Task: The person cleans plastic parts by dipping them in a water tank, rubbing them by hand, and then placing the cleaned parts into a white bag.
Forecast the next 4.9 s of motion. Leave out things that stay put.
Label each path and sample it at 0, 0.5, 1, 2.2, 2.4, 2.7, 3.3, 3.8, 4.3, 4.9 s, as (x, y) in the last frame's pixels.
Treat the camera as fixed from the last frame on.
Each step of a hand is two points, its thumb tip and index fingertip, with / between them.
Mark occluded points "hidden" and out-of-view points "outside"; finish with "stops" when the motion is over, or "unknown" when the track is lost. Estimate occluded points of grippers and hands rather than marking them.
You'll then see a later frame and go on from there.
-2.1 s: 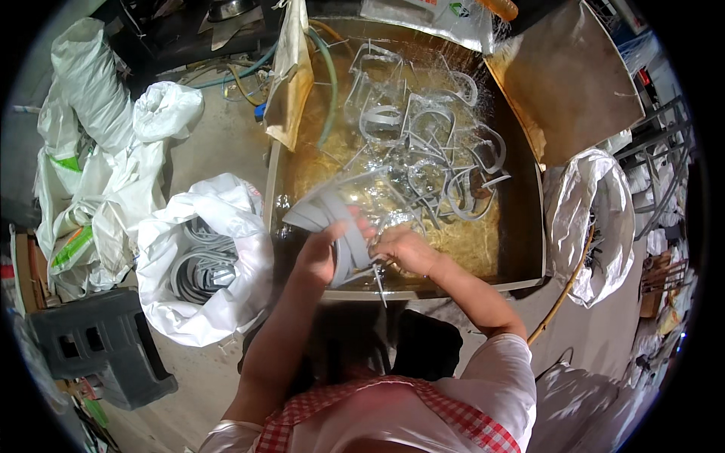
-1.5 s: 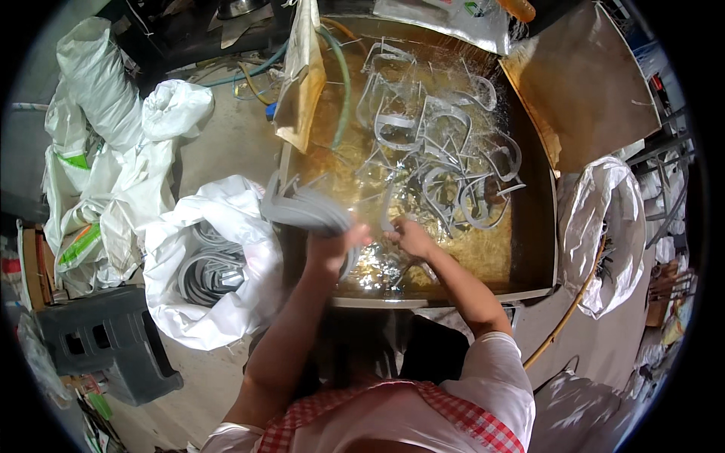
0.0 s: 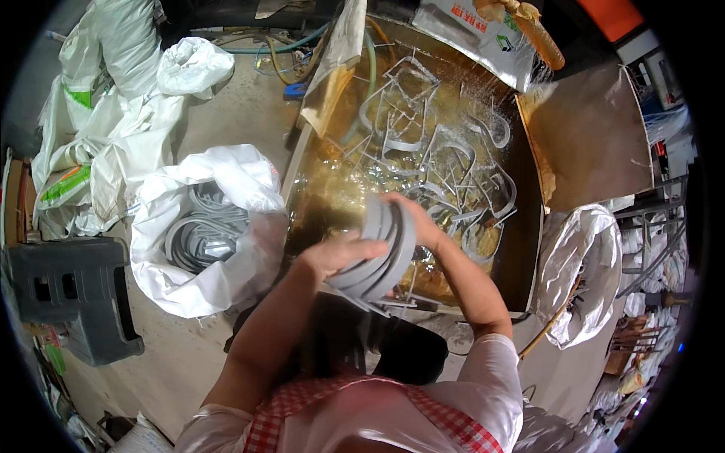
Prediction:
bundle of gray plastic handles: (381, 249) (392, 164) (352, 133) (191, 201) (223, 227) (222, 228) hidden hidden hidden hidden
left hand: (382, 249)/(393, 234) (368, 215)/(340, 179) (358, 204)/(357, 190) (156, 204)/(156, 175) (182, 211)/(200, 194) (225, 215)/(224, 212) (406, 292)/(412, 273) (402, 290)/(404, 272) (396, 272)/(396, 255) (391, 269)/(390, 251)
right hand: (384, 220)/(380, 199) (420, 197)/(420, 187) (474, 232)/(420, 193) (273, 231)/(275, 209) (273, 229)/(272, 208) (267, 245)/(276, 216) (360, 223)/(371, 205) (392, 229)/(406, 221) (371, 248)/(374, 245) (409, 215)/(419, 231)

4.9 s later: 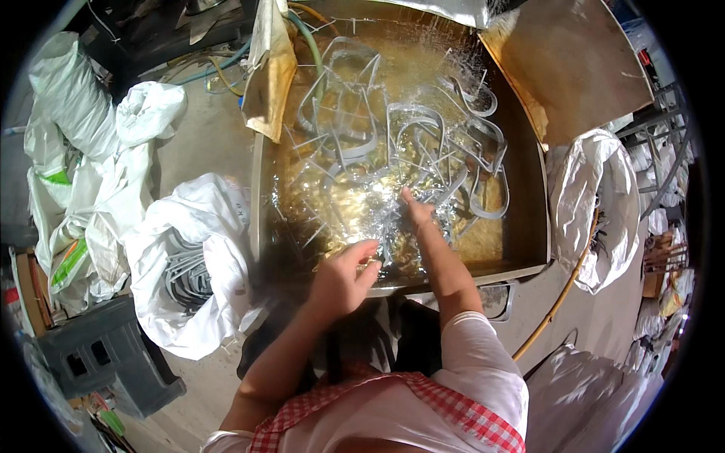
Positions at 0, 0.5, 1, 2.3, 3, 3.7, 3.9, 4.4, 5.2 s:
bundle of gray plastic handles: hidden (381, 218) (403, 208) (407, 189) (339, 198) (352, 202) (295, 208) (288, 198) (240, 210)
left hand: (374, 265)/(370, 245) (363, 238)/(348, 210) (382, 227)/(371, 205) (361, 225)/(353, 206) (357, 226)/(358, 224) (363, 235)/(358, 220) (325, 213)/(321, 204) (333, 215)/(329, 214) (300, 228)/(295, 221)
right hand: (397, 192)/(414, 204) (378, 213)/(378, 210) (371, 252)/(369, 238) (430, 218)/(436, 198) (474, 174)/(484, 166) (367, 184)/(363, 177) (396, 188)/(394, 182) (355, 223)/(352, 213) (330, 201)/(336, 185)

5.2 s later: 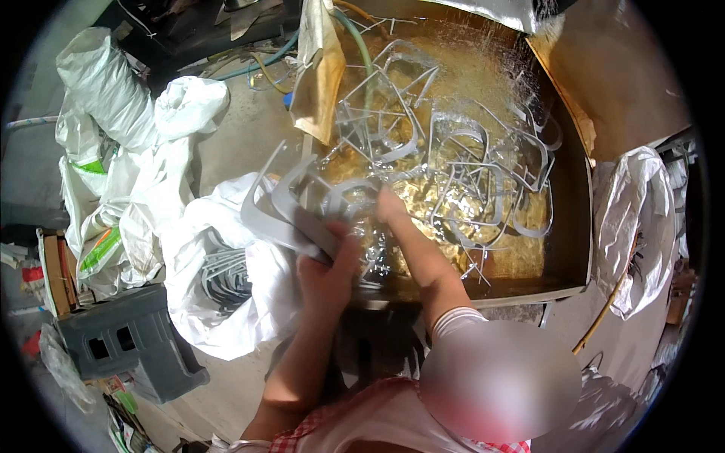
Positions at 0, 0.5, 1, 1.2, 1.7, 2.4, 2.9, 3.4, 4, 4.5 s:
bundle of gray plastic handles: (289, 217) (303, 193) (405, 224) (408, 233) (426, 261) (387, 158) (331, 157) (324, 148) (298, 161) (284, 152)
left hand: (352, 239)/(347, 232) (362, 230)/(355, 211) (428, 248)/(420, 214) (430, 262)/(433, 229) (421, 295)/(449, 257) (380, 216)/(363, 205) (324, 215)/(298, 193) (334, 213)/(307, 193) (319, 213)/(295, 198) (317, 217)/(292, 200)
right hand: (377, 206)/(384, 190) (403, 207)/(395, 188) (417, 204)/(405, 185) (423, 208)/(405, 176) (434, 236)/(415, 204) (513, 190)/(456, 174) (493, 223)/(494, 214) (477, 253)/(480, 250) (406, 252)/(410, 247) (330, 246)/(336, 244)

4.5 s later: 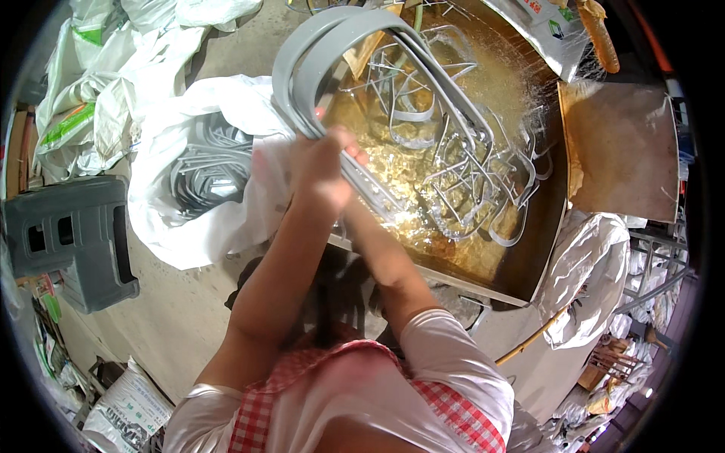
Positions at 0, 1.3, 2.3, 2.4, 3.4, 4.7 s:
bundle of gray plastic handles: (346, 62) (492, 164) (213, 171) (204, 169) hidden hidden
left hand: (352, 135)/(325, 111) (445, 191)/(419, 133) (151, 213)/(141, 205) (144, 217)/(129, 207) (432, 281)/(438, 263) (429, 187)/(428, 185)
right hand: (317, 177)/(322, 178) (514, 219)/(522, 188) (233, 167)/(237, 145) (216, 175)/(219, 147) (469, 227)/(466, 227) (426, 199)/(424, 193)

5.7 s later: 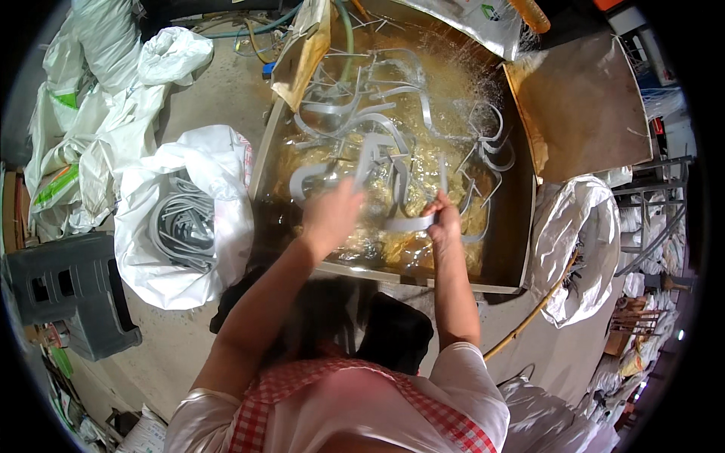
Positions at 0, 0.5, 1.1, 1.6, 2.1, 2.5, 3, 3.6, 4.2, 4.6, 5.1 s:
bundle of gray plastic handles: (372, 164) (364, 219) (282, 154) (287, 134) (267, 135) (297, 149) (321, 179) (311, 181) (322, 181) (311, 171) (341, 191)
left hand: (356, 194)/(348, 186) (337, 184)/(353, 193) (312, 163)/(316, 148) (325, 176)/(325, 163) (310, 170)/(307, 161) (340, 185)/(335, 180) (353, 200)/(353, 178) (354, 188)/(348, 179) (358, 221)/(357, 207) (354, 216)/(348, 207) (365, 204)/(371, 179)
right hand: (439, 193)/(434, 200) (437, 205)/(421, 207) (346, 228)/(357, 226) (328, 228)/(330, 223) (282, 240)/(281, 234) (341, 206)/(336, 200) (379, 164)/(384, 173) (374, 203)/(376, 195) (385, 164)/(393, 152) (419, 181)/(421, 169) (367, 205)/(363, 183)

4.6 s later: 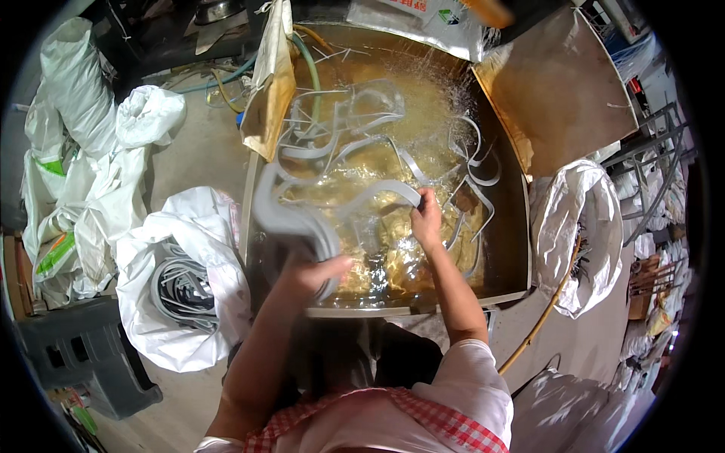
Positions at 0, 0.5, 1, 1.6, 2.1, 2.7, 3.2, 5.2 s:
bundle of gray plastic handles: (297, 224) (329, 241) (315, 240) (319, 243) (309, 239) (351, 265) (343, 170) (227, 204)
left hand: (346, 263)/(339, 254) (355, 250)/(357, 222) (336, 246)/(340, 234) (345, 253)/(339, 236) (345, 256)/(340, 230) (324, 280)/(383, 272) (317, 238)/(272, 187) (188, 276)/(151, 243)
right hand: (409, 208)/(409, 197) (357, 250)/(348, 230) (378, 196)/(364, 180) (433, 166)/(438, 167) (390, 177)/(397, 145) (346, 220)/(328, 205) (379, 171)/(376, 153) (277, 233)/(285, 203)

